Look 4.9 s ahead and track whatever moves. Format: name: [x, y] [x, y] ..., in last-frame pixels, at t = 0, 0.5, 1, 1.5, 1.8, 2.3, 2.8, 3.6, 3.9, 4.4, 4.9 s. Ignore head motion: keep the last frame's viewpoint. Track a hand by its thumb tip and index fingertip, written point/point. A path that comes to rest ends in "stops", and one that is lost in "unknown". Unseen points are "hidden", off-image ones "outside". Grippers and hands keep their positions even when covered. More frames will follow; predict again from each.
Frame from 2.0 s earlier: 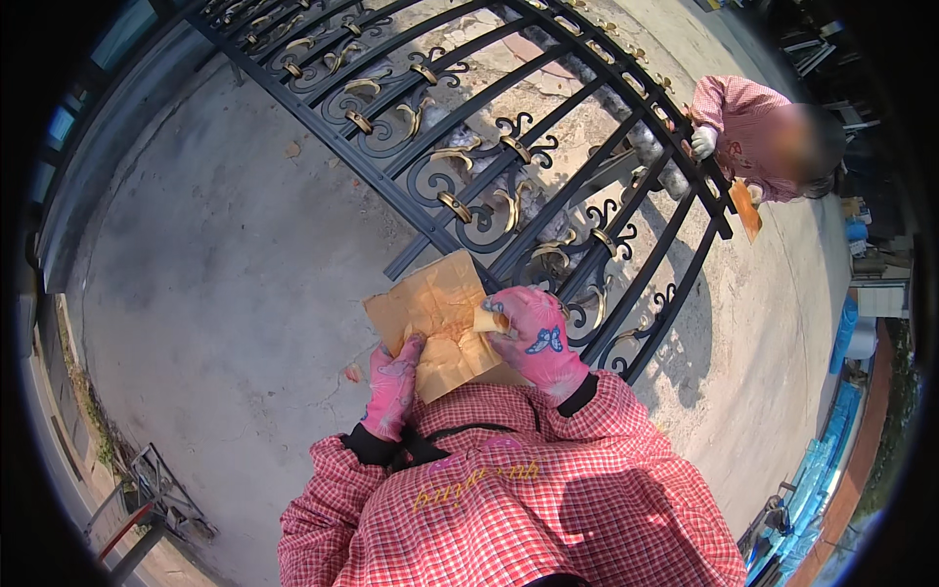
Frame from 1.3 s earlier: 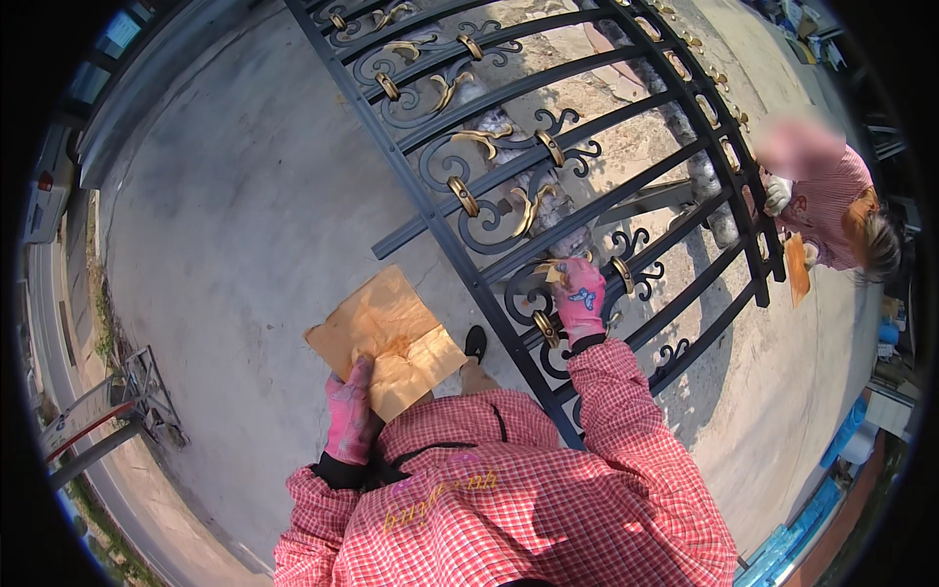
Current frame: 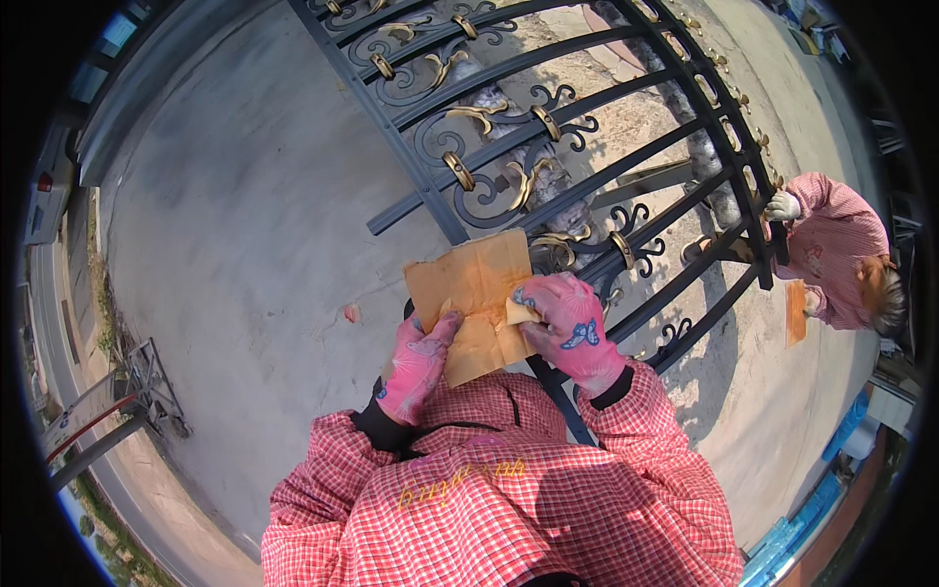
gold-stained paper palette: [472, 305] [455, 307] [443, 310] [449, 310] [453, 311] [460, 315] [489, 321] [457, 318] [448, 320] stops
small paint sponge: [521, 308] [635, 242] [613, 233] [620, 237] [632, 253] [632, 267] [607, 291] [638, 294] [627, 281] [618, 290] [614, 300]
left hand: [450, 313]/[456, 303] [428, 317]/[431, 310] [418, 323]/[421, 318] [424, 321]/[427, 316] [427, 323]/[430, 315] [436, 325]/[438, 319] [466, 328]/[465, 319] [437, 332]/[434, 322] [423, 334]/[425, 325] stops
right hand: [531, 325]/[528, 294] [635, 255]/[633, 229] [618, 231]/[607, 217] [629, 241]/[620, 224] [640, 259]/[630, 243] [641, 279]/[634, 262] [604, 304]/[615, 274] [628, 302]/[638, 287] [621, 291]/[630, 274] [621, 295]/[628, 279] [615, 307]/[621, 290]

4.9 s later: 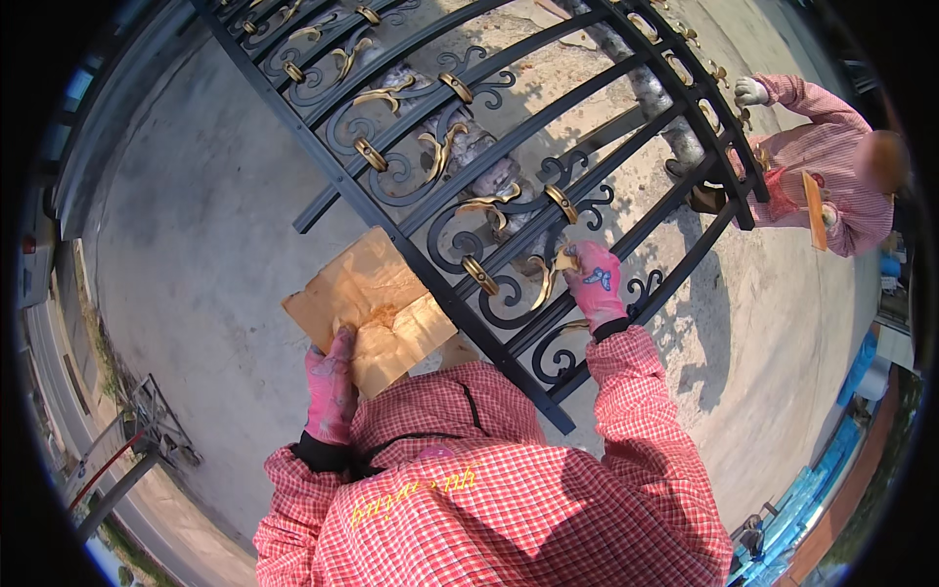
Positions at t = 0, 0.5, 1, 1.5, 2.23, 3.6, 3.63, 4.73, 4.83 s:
gold-stained paper palette: [370, 311] [367, 314] [361, 318] [356, 329] [349, 332] [340, 367] [341, 367] [393, 378] [393, 378]
small paint sponge: [566, 261] [566, 262] [556, 279] [545, 282] [477, 259] [479, 248] [479, 256] [453, 359] [438, 381]
left hand: [346, 327]/[354, 317] [344, 331]/[347, 320] [337, 336]/[341, 323] [333, 345]/[340, 334] [327, 349]/[336, 337] [323, 385]/[330, 373] [325, 387]/[331, 374] [374, 395]/[377, 380] [379, 393]/[383, 379]
right hand: [568, 268]/[571, 249] [568, 268]/[573, 249] [561, 283]/[564, 263] [549, 290]/[547, 273] [487, 263]/[474, 247] [492, 252]/[477, 237] [491, 254]/[475, 240] [458, 373]/[452, 345] [449, 395]/[438, 372]

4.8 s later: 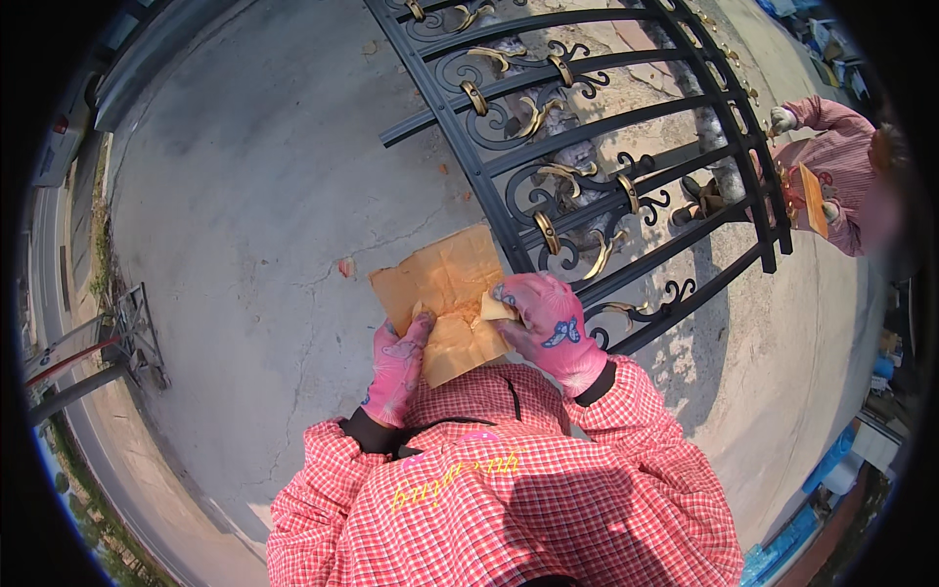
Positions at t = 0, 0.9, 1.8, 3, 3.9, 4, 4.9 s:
gold-stained paper palette: [443, 302] [417, 305] [431, 340] [347, 338] [232, 221] [232, 211] [230, 77]
small paint sponge: [497, 307] [650, 312] [599, 308] [671, 311] [804, 386] [718, 196] [557, 2]
left hand: [425, 313]/[430, 303] [394, 316]/[393, 302] [416, 357]/[404, 338] [335, 360]/[327, 338] [211, 235]/[224, 226] [208, 221]/[222, 216] [203, 73]/[222, 82]
right hand: [503, 327]/[502, 295] [644, 321]/[655, 303] [600, 317]/[610, 301] [682, 324]/[674, 291] [808, 402]/[905, 253] [764, 239]/[762, 79] [561, 1]/outside

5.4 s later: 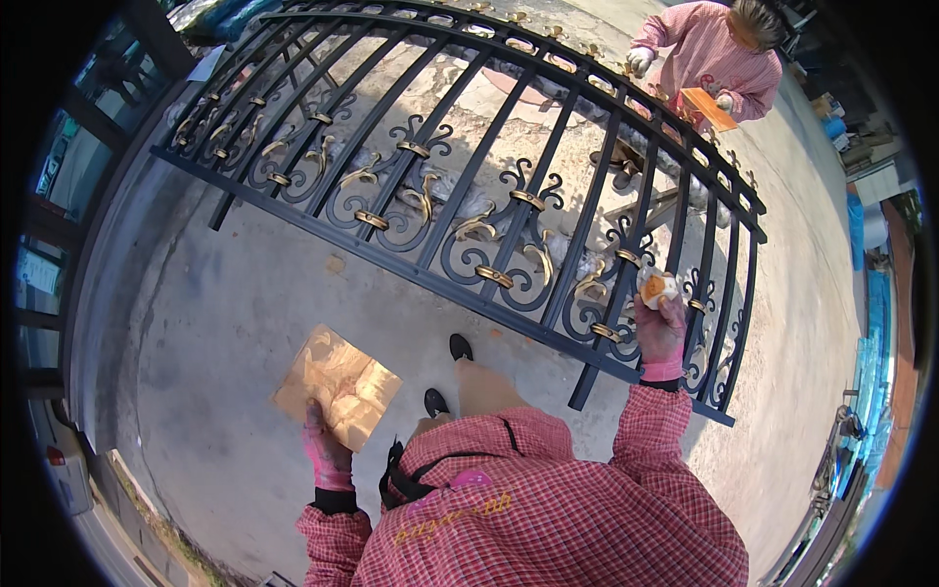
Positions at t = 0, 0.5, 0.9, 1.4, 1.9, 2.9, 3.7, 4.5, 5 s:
gold-stained paper palette: [336, 386] [325, 367] [317, 372] [313, 376] [315, 376] [279, 354] [232, 314] [227, 277] [201, 240]
small paint sponge: [656, 289] [557, 207] [484, 231] [486, 221] [485, 220] [434, 204] [451, 186] [433, 162] [332, 197]
left hand: [305, 402]/[319, 384] [294, 386]/[309, 371] [290, 394]/[303, 378] [286, 398]/[300, 383] [288, 400]/[302, 383] [250, 374]/[267, 360] [204, 327]/[222, 320] [196, 286]/[217, 281] [172, 248]/[197, 248]
right hand: [664, 301]/[665, 276] [562, 213]/[566, 192] [486, 239]/[487, 222] [486, 228]/[486, 211] [485, 227]/[489, 212] [437, 212]/[433, 194] [447, 191]/[458, 174] [428, 165]/[437, 153] [326, 193]/[342, 193]

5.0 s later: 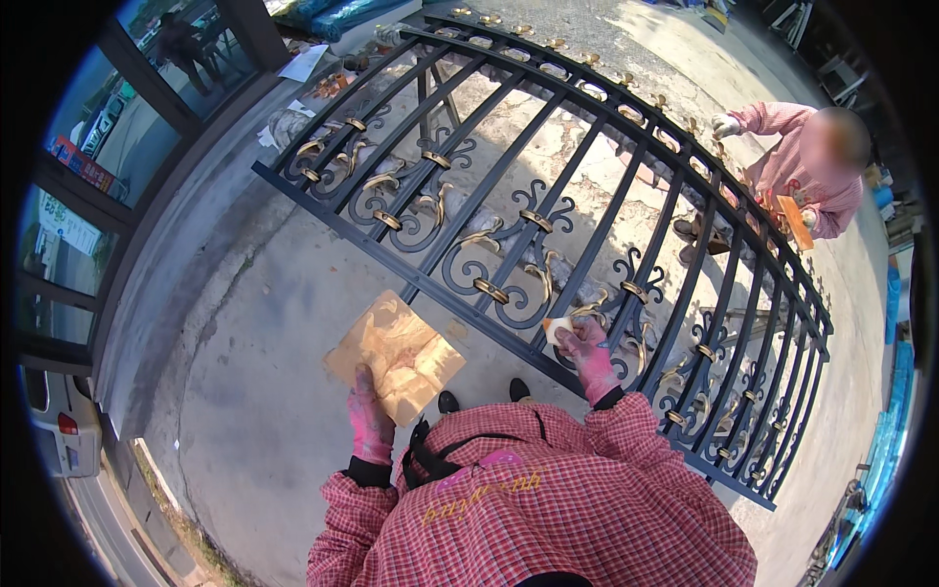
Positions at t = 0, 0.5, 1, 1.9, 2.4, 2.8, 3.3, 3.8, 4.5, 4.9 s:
gold-stained paper palette: [395, 357] [351, 378] [328, 373] [336, 390] [339, 389] [340, 384] [342, 375] [341, 373] [345, 374] [344, 384]
small paint sponge: [558, 330] [564, 288] [554, 192] [522, 216] [530, 219] [542, 217] [552, 226] [556, 230] [529, 217] [501, 219]
left hand: [357, 367]/[377, 357] [313, 389]/[336, 375] [299, 392]/[314, 378] [308, 411]/[323, 398] [312, 408]/[326, 396] [313, 402]/[328, 392] [313, 391]/[328, 382] [314, 390]/[326, 379] [319, 390]/[333, 378] [320, 403]/[332, 391]
right hand: [557, 329]/[564, 324] [570, 290]/[567, 278] [555, 202]/[551, 183] [532, 215]/[522, 215] [539, 213]/[525, 211] [551, 218]/[535, 213] [563, 232]/[548, 227] [568, 238]/[556, 231] [538, 226]/[526, 206] [508, 221]/[496, 211]

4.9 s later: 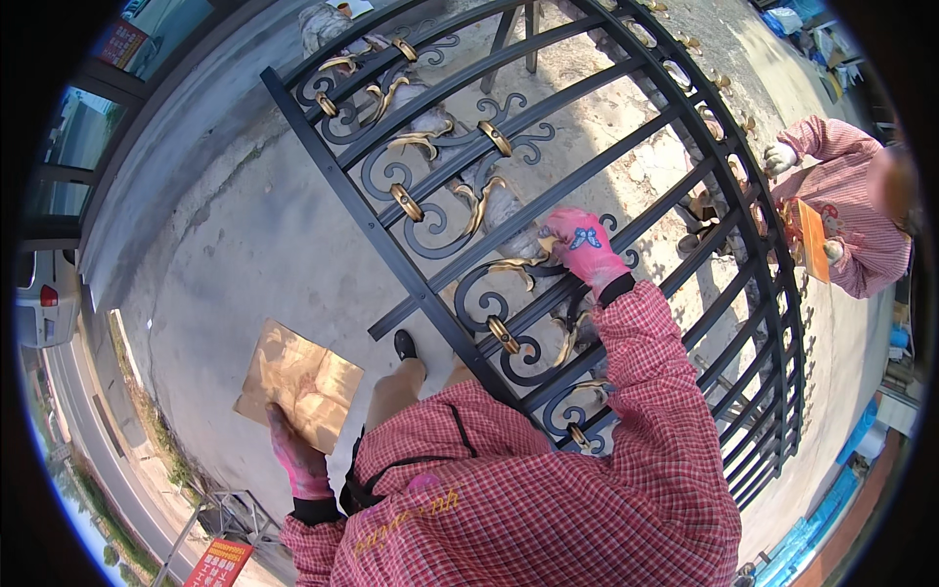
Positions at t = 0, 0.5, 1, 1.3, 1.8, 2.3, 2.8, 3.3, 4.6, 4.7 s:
gold-stained paper palette: [299, 384] [305, 386] [306, 389] [307, 387] [304, 392] [286, 373] [264, 372] [269, 316] [241, 183] [241, 180]
small paint sponge: [549, 242] [543, 251] [544, 250] [534, 256] [516, 266] [509, 198] [495, 193] [419, 252] [484, 224] [483, 205]
left hand: [266, 406]/[284, 386] [270, 408]/[288, 387] [271, 411]/[288, 389] [272, 411]/[292, 390] [268, 415]/[286, 393] [252, 393]/[271, 373] [232, 393]/[252, 376] [239, 324]/[258, 320] [212, 177]/[230, 178] [211, 174]/[228, 177]
right hand: [556, 247]/[547, 230] [554, 252]/[542, 240] [555, 251]/[542, 235] [527, 271]/[513, 259] [530, 287]/[525, 286] [506, 211]/[509, 187] [501, 202]/[496, 184] [416, 261]/[426, 235] [475, 235]/[495, 218] [477, 218]/[492, 199]

